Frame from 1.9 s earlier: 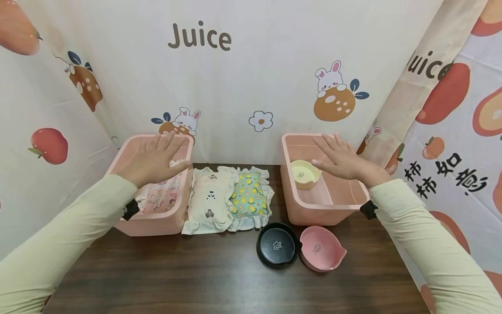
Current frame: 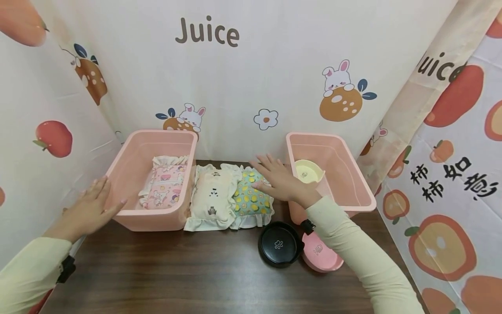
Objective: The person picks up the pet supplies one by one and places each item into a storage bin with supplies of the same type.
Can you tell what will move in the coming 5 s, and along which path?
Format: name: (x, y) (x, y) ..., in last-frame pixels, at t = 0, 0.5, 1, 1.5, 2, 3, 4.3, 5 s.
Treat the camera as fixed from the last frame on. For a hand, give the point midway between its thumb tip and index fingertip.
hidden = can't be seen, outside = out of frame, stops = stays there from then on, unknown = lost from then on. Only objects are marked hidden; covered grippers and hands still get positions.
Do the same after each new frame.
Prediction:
cream ruffled pillow with bear print: (213, 196) (213, 196) (213, 196) (213, 196) (211, 194) (213, 192) (220, 163) (187, 152)
right hand: (251, 174) (225, 187) (208, 200) (204, 203) (204, 203) (213, 198) (228, 164) (198, 153)

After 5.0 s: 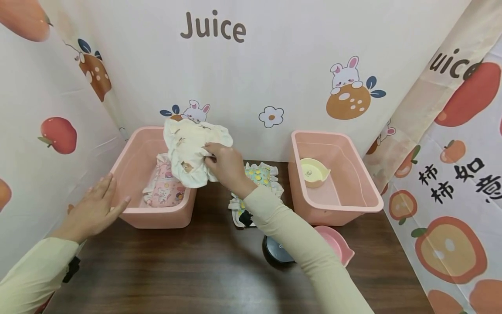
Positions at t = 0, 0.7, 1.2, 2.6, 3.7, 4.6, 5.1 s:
cream ruffled pillow with bear print: (194, 151) (159, 161) (158, 170) (161, 180) (166, 179) (168, 184) (168, 184)
right hand: (203, 152) (165, 162) (164, 167) (161, 185) (155, 200) (166, 170) (220, 161)

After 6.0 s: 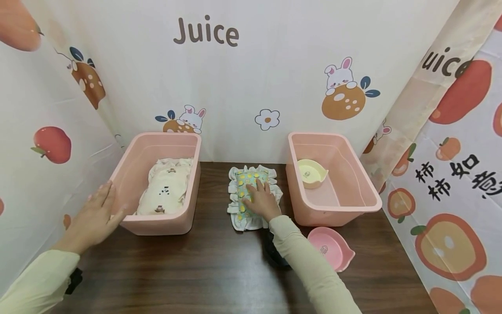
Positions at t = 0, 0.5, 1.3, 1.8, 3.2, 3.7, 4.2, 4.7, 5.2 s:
green lemon-print ruffled pillow: (253, 197) (255, 197) (255, 196) (255, 195) (219, 163) (186, 158) (169, 167) (162, 173) (167, 180)
right hand: (243, 193) (242, 197) (245, 197) (247, 193) (215, 164) (180, 159) (160, 169) (149, 176) (148, 189)

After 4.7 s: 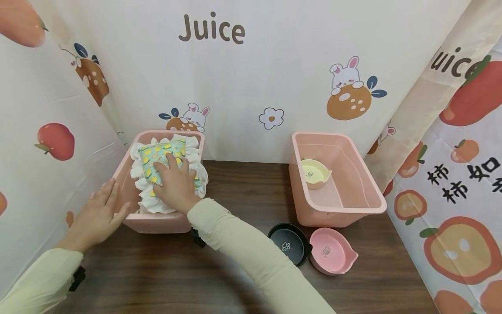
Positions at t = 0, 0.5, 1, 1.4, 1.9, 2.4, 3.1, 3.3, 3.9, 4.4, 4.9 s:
green lemon-print ruffled pillow: (168, 172) (172, 179) (172, 179) (166, 176) (164, 180) (163, 181) (161, 181) (161, 182) (161, 182) (161, 181) (168, 185)
right hand: (153, 174) (151, 187) (163, 188) (155, 176) (149, 196) (149, 201) (147, 201) (149, 197) unknown

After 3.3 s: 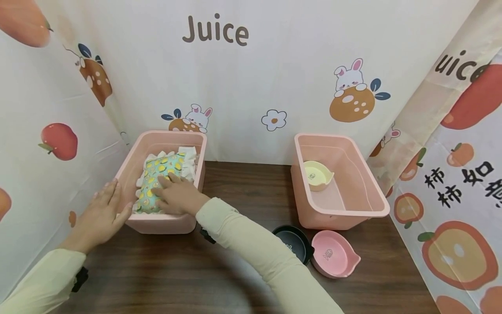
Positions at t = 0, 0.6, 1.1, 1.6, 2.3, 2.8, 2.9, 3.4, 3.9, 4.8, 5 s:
left hand: (122, 195) (122, 196) (123, 196) (125, 195) (139, 182) (191, 161) (202, 159) (255, 162) (301, 174) (317, 181) (317, 183)

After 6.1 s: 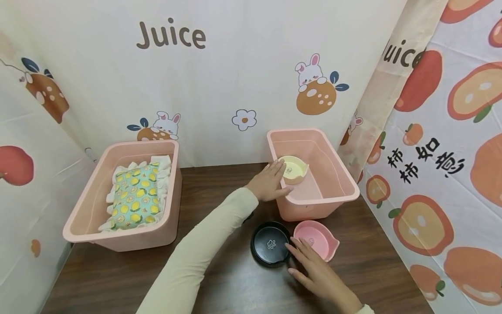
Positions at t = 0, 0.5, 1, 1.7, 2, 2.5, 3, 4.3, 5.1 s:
black pet bowl with paw print: (271, 244) (271, 244) (271, 245) (271, 244) (271, 245) (277, 248) (301, 240) (323, 165) (303, 184)
right hand: (288, 260) (273, 264) (269, 267) (269, 268) (270, 269) (278, 274) (300, 269) (324, 182) (307, 196)

